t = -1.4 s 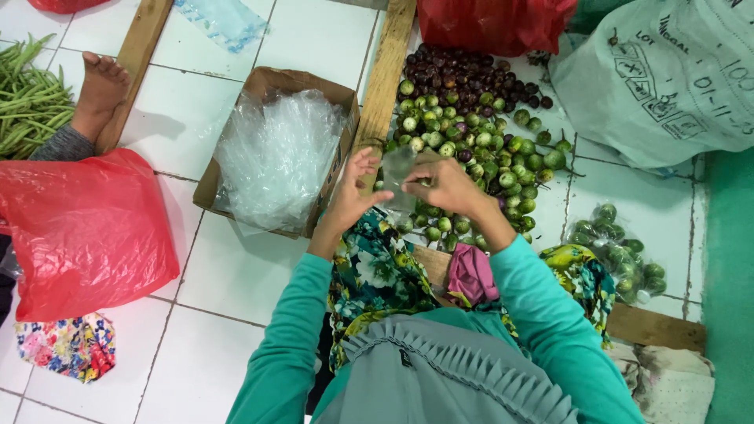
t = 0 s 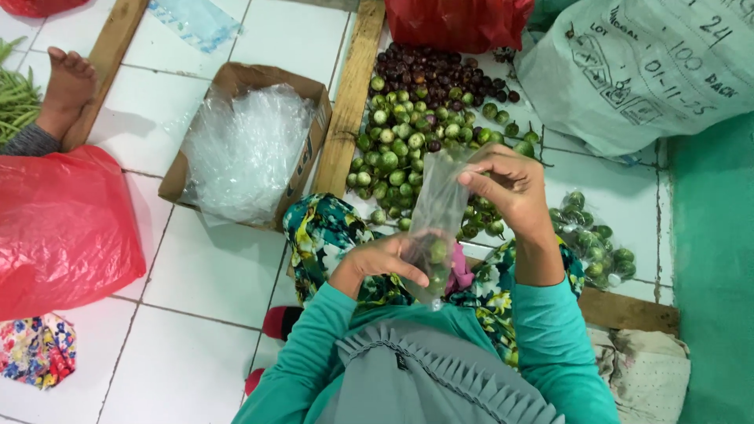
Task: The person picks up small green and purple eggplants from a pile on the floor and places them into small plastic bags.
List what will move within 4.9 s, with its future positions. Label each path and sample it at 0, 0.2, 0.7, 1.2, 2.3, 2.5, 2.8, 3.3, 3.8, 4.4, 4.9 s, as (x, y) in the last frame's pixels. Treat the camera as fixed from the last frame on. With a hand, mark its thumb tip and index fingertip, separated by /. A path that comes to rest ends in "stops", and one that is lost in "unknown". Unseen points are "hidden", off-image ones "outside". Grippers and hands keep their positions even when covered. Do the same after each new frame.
small clear plastic bag of eggplants: (434, 233) (447, 233) (445, 247) (446, 251) (452, 275) (444, 261) (436, 238) (449, 252) (450, 265) (461, 254) (459, 255)
left hand: (424, 283)/(450, 239) (430, 292)/(447, 234) (448, 275)/(449, 245) (454, 279)/(455, 257) (458, 294)/(458, 304) (452, 280)/(454, 290) (441, 258)/(445, 258) (446, 267)/(444, 274) (451, 265)/(450, 280) (458, 264)/(452, 279) (458, 270)/(447, 280)
right hand: (463, 181)/(466, 175) (491, 177)/(491, 174) (473, 200)/(472, 193) (465, 215)/(463, 208) (472, 250)/(457, 236) (485, 199)/(481, 195) (435, 252)/(450, 242) (444, 258)/(454, 242) (502, 221)/(498, 215) (511, 226)/(513, 214) (503, 235)/(504, 222)

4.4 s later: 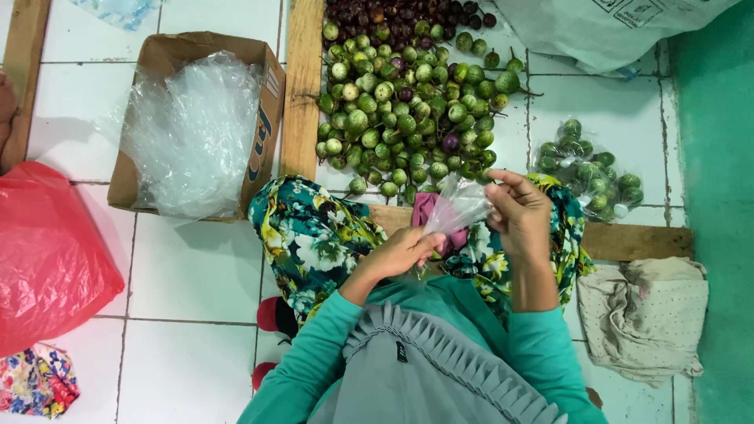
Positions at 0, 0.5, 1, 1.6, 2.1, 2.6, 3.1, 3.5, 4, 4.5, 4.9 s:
small clear plastic bag of eggplants: (442, 226) (439, 226) (413, 270) (440, 231) (412, 256) (408, 226) (401, 220) (400, 223) (398, 222) (398, 223) (405, 223)
left hand: (440, 237)/(438, 252) (441, 242)/(433, 253) (438, 248)/(426, 261) (438, 242)/(431, 251) (420, 235)/(426, 242) (413, 209)/(418, 182) (406, 203)/(403, 203) (410, 213)/(401, 210) (397, 207)/(399, 205) (403, 210)/(405, 203) (420, 211)/(421, 200)
right hand: (490, 188)/(491, 174) (482, 200)/(483, 185) (455, 254)/(422, 227) (494, 225)/(477, 196) (445, 258)/(447, 251) (420, 199)/(419, 199) (410, 212)/(411, 205) (411, 213)/(408, 207) (409, 217)/(412, 189) (413, 211)/(415, 193) (425, 203)/(426, 201)

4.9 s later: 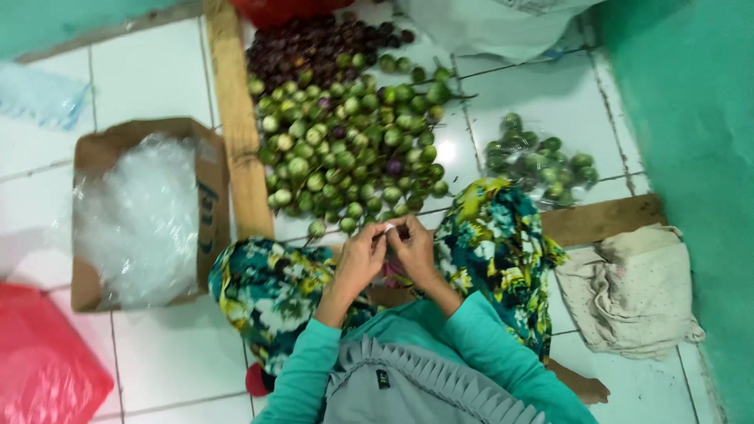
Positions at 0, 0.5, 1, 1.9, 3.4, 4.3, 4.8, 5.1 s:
small clear plastic bag of eggplants: (390, 241) (424, 216) (534, 124) (560, 130) stops
small clear plastic bag: hidden hidden hidden hidden (140, 282) (294, 239) (292, 238) (289, 226)
pink cloth with yellow trim: (395, 271) (395, 271) (395, 271) (395, 271) (395, 271) (374, 286) (395, 264) (434, 217)
left hand: (385, 238)/(384, 226) (422, 208)/(423, 197) (528, 125)/(551, 94) (447, 171)/(453, 151) (178, 280)/(176, 280) (306, 230)/(306, 224) (307, 229)/(262, 229) (351, 231)/(347, 219)
right hand: (389, 227)/(391, 225) (435, 201)/(434, 192) (558, 102)/(558, 87) (459, 155)/(449, 145) (198, 253)/(191, 253) (371, 286)/(355, 276) (413, 256)/(397, 242) (454, 206)/(446, 181)

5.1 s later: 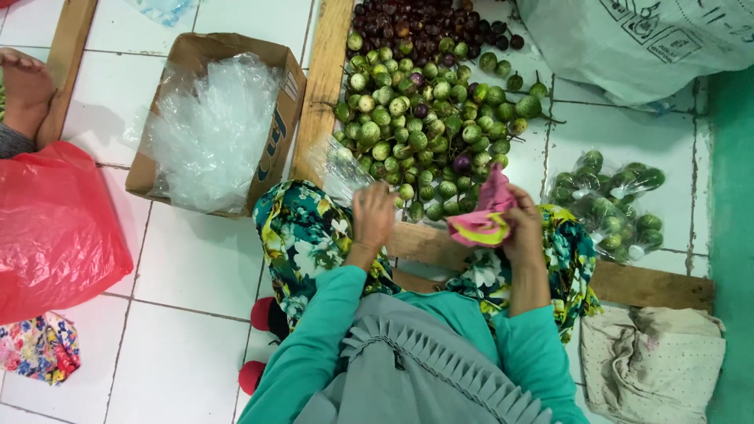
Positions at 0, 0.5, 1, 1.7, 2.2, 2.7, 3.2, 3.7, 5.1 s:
pink cloth with yellow trim: (485, 216) (503, 212) (426, 235) (479, 219) (417, 237) (426, 234) (448, 229) (433, 236) (429, 226)
small green eggplant: hidden (396, 202) (400, 212) (408, 227) (403, 225) (410, 226) (416, 228) (407, 233) hidden
left hand: (390, 204)/(390, 191) (426, 217)/(409, 207) (426, 248)/(417, 227) (414, 238)/(411, 217) (422, 251)/(418, 233) (415, 234)/(403, 206) (404, 223)/(409, 223) (407, 231)/(416, 222) (425, 248)/(410, 208)
right hand: (501, 214)/(502, 187) (534, 200)/(519, 180) (426, 222)/(425, 217) (489, 202)/(477, 199) (416, 228)/(420, 217) (426, 237)/(432, 211) (447, 227)/(451, 203) (425, 230)/(426, 216) (425, 223)/(426, 213)

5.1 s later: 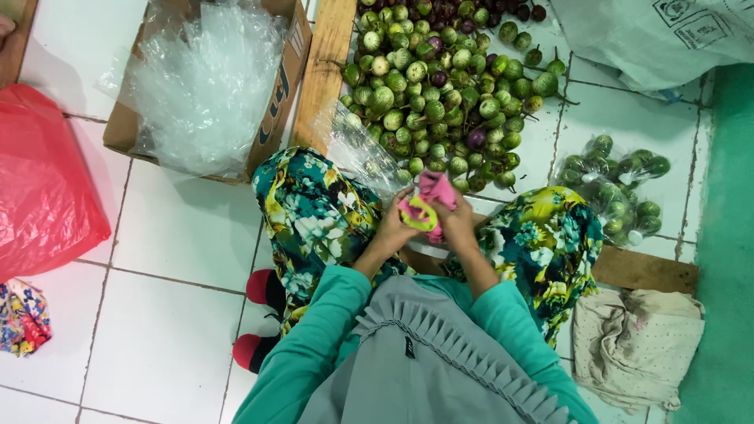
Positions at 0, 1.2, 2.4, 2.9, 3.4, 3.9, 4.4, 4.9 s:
small clear plastic bag: (359, 151) (359, 151) (359, 151) (359, 151) (359, 151) (359, 151) (359, 151) (375, 149)
pink cloth with yellow trim: (428, 204) (496, 194) (424, 213) (429, 208) (437, 203) (438, 216) (440, 237) (440, 237)
small green eggplant: hidden (401, 199) hidden hidden (413, 212) (409, 214) (430, 205) (444, 199)
left hand: (429, 228)/(414, 186) (406, 206)/(400, 191) (422, 226)/(415, 215) (419, 222)/(412, 198) (416, 210)/(417, 197) (423, 227)/(414, 192) (423, 201)/(405, 173) (354, 138)/(358, 143)
right hand: (430, 202)/(431, 192) (531, 190)/(504, 175) (423, 208)/(425, 198) (431, 203)/(430, 189) (443, 196)/(442, 184) (434, 210)/(445, 207) (444, 199)/(436, 199) (460, 195)/(456, 199)

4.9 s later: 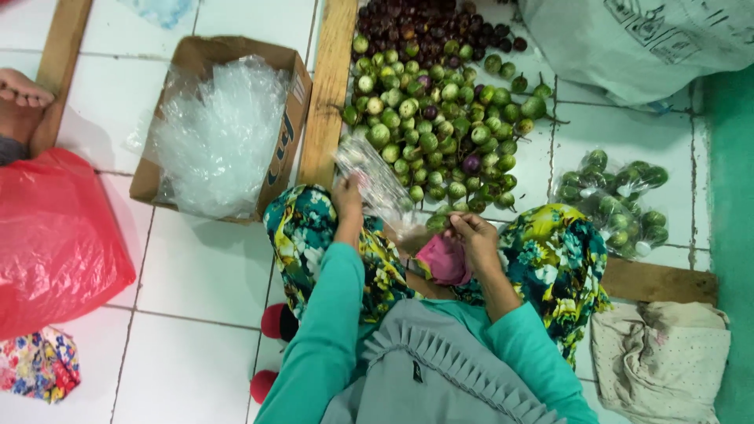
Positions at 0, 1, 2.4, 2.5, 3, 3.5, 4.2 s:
small clear plastic bag: (372, 183) (416, 230) (341, 154) (342, 152) stops
pink cloth with yellow trim: (443, 258) (443, 258) (443, 258) (443, 258) (446, 245) (433, 227) (453, 215)
small green eggplant: (437, 223) (449, 234) (345, 183) (345, 185) (353, 185) stops
small green eggplant: hidden hidden hidden hidden (401, 206) (413, 221) (418, 226)
left hand: (355, 175)/(359, 179) (418, 232)/(417, 230) (373, 204)/(366, 188) (376, 206)/(370, 186) (405, 217)/(388, 183) (418, 236)/(408, 199) (424, 239)/(407, 193)
right hand: (456, 219)/(453, 223) (459, 226)/(463, 218) (395, 174)/(393, 153) (421, 218)/(421, 196) (448, 240)/(448, 212) (439, 219)/(438, 206) (455, 213)/(462, 197)

